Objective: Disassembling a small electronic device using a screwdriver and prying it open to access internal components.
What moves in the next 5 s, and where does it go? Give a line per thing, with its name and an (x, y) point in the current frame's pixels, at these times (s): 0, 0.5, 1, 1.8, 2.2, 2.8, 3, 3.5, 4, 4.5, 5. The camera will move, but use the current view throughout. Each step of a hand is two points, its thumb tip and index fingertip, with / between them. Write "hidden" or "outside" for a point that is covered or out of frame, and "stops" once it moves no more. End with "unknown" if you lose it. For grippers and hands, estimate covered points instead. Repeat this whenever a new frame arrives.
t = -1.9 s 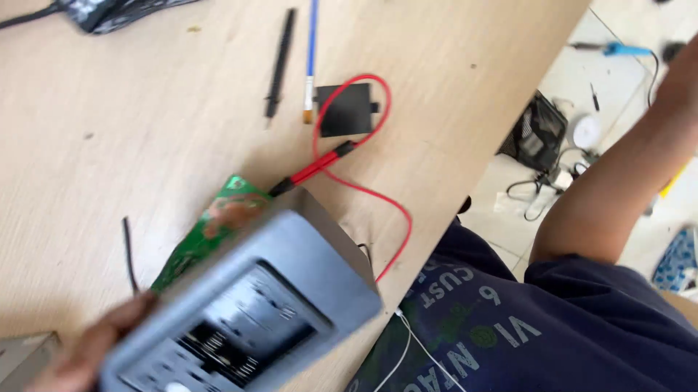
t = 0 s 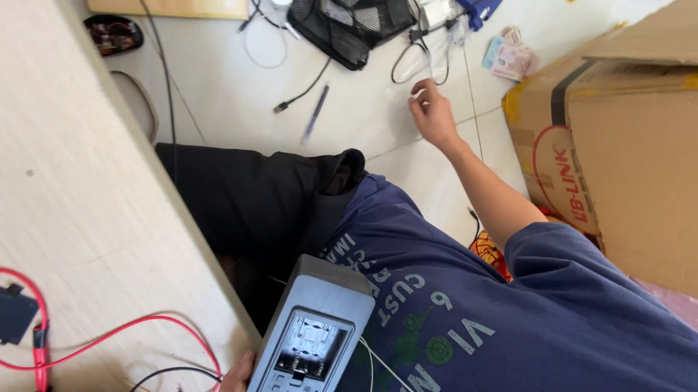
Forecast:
gray rectangular device housing: hidden hidden (312, 329) outside outside outside outside outside outside outside outside
black battery compartment panel with small circuit board: hidden hidden (319, 348) outside outside outside outside outside outside outside outside
large green circuit board: (55, 351) (55, 351) (55, 351) (55, 351) (122, 343) outside stops
right hand: (412, 98)/(412, 89) (363, 6)/outside outside outside (115, 391)/outside outside outside outside outside outside outside

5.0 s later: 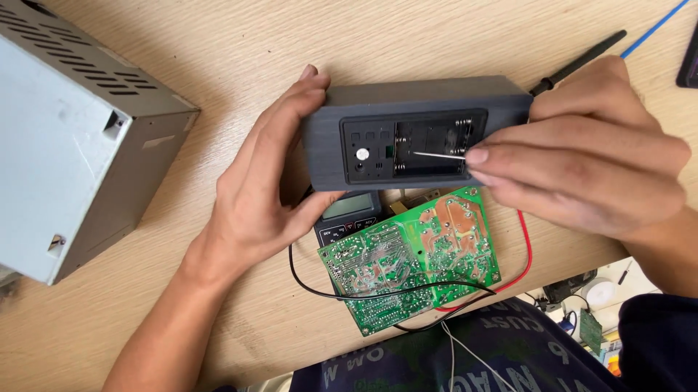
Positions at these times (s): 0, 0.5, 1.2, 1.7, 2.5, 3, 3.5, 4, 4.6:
gray rectangular device housing: (414, 136) (412, 136) (394, 92) (438, 87) (441, 111) (452, 113) (459, 118) stops
black battery compartment panel with small circuit board: (412, 147) (412, 148) (391, 92) (422, 92) (428, 114) (437, 117) (442, 119) (439, 124) (444, 121)
small black precision screwdriver: (464, 158) (452, 148) (559, 161) (514, 166) (487, 128) (541, 124) (494, 162) stops
black test probe: (580, 61) (580, 61) (580, 61) (580, 61) (580, 61) (588, 70) (596, 78) (543, 126) (504, 124)
left hand: (359, 182)/(321, 96) (361, 186)/(320, 101) (353, 153)/(296, 56) (435, 167)/(430, 12) (438, 163)/(443, 52) (435, 160)/(458, 51) (455, 152)/(466, 54) (456, 157)/(462, 65) (454, 162)/(464, 60)
right hand: (471, 167)/(477, 152) (462, 155)/(458, 146) (530, 167)/(523, 149) (526, 173)/(522, 156) (479, 127)/(494, 120) (543, 125)/(542, 105) (601, 98)/(612, 76) (527, 137)/(540, 117) (509, 138)/(518, 130)

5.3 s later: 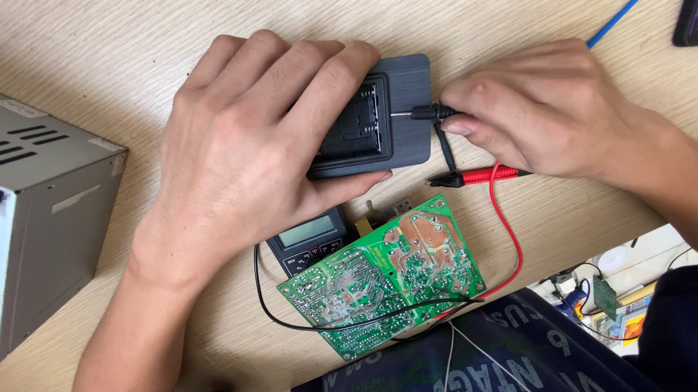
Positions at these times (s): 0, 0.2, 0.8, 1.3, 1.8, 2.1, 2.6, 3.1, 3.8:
gray rectangular device housing: (373, 120) (376, 119) (370, 118) (373, 119) (384, 140) (387, 126) (392, 134) (404, 115) (393, 147)
black battery compartment panel with small circuit board: (358, 125) (360, 125) (354, 129) (357, 140) (369, 161) (370, 155) (374, 153) (384, 113) hidden
black test probe: (436, 112) (443, 109) (433, 107) (436, 107) (420, 120) (488, 84) (496, 77) (497, 83) (468, 83)
left hand: (386, 158)/(369, 47) (382, 166)/(369, 45) (389, 163)/(364, 46) (365, 168)/(391, 87) (389, 174)/(400, 102) (385, 165)/(398, 97) (390, 167)/(403, 113) (406, 146)/(413, 124) (403, 143)/(411, 113)
right hand: (447, 119)/(456, 99) (455, 104)/(471, 96) (435, 113)/(452, 96) (428, 107)/(444, 89) (438, 92)/(444, 98) (492, 72)/(503, 65) (519, 53)/(537, 23) (519, 53)/(554, 18) (492, 51)/(505, 16)

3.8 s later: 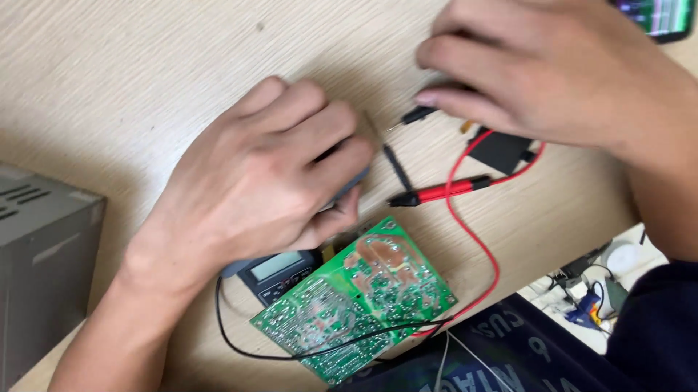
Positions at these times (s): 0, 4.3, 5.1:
gray rectangular device housing: (344, 180) (308, 219) (310, 226)
black battery compartment panel with small circuit board: hidden (291, 217) (294, 230)
black test probe: (420, 112) (436, 113) (436, 113)
left hand: (354, 175)/(355, 149) (349, 196)/(301, 194) (416, 222)/(404, 174)

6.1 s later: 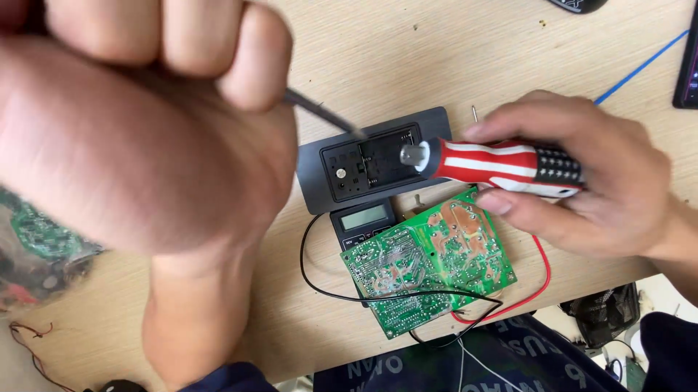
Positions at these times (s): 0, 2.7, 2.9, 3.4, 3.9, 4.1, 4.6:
gray rectangular device housing: (374, 160) (363, 128) (369, 123) (370, 123) (369, 120) (366, 124) (371, 137)
black battery compartment panel with small circuit board: (373, 162) (348, 133) (342, 133) (338, 128) (260, 97) (249, 64) (326, 99)
large screwdriver with stars-and-stripes handle: (480, 163) (614, 138) (595, 130) (591, 73) (392, 23) stops
left hand: (269, 122)/(262, 108) (389, 170)/(362, 79) (390, 169)/(359, 78) (389, 167)/(354, 85) (282, 144)/(275, 57) (250, 92)/(272, 15) (265, 21)/(317, 26)
right hand: (488, 204)/(495, 124) (660, 156)/(636, 115) (619, 147)/(604, 108) (635, 99)/(633, 56) (429, 175)/(405, 61) (426, 161)/(393, 65) (447, 157)/(413, 70)

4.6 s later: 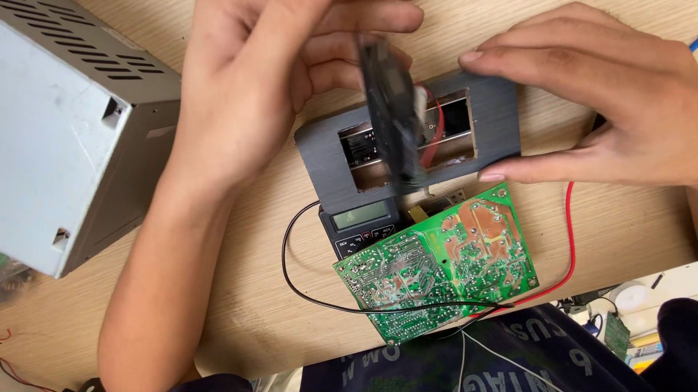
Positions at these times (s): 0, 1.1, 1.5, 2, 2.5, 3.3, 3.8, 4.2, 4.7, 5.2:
gray rectangular device housing: (409, 139) (407, 147) (404, 145) (410, 149) (420, 149) (413, 150) (409, 150) (417, 151) (417, 151) (420, 141)
black battery compartment panel with small circuit board: (390, 111) (398, 55) (375, 51) (374, 39) (381, 38) (377, 33) (384, 34) (383, 34) (395, 35) (396, 27)
small black precision screwdriver: (529, 121) (529, 121) (529, 121) (529, 121) (529, 121) (529, 121) (529, 121) (529, 121) (548, 60) (549, 120)
left hand: outside (345, 26)/(362, 84) outside (365, 78)/outside (348, 72)/outside (342, 66)/(345, 21) (355, 69)/outside (354, 63)/outside (364, 79)/(367, 22) (427, 204)/(414, 54)
right hand: (492, 167)/(475, 62) (487, 173)/(474, 75) (494, 179)/(484, 80) (505, 190)/(492, 85) (523, 169)/(528, 78) (528, 179)/(526, 69) (503, 172)/(489, 69) (554, 151)/(527, 67) (589, 95)/(593, 64) (588, 162)/(585, 152)

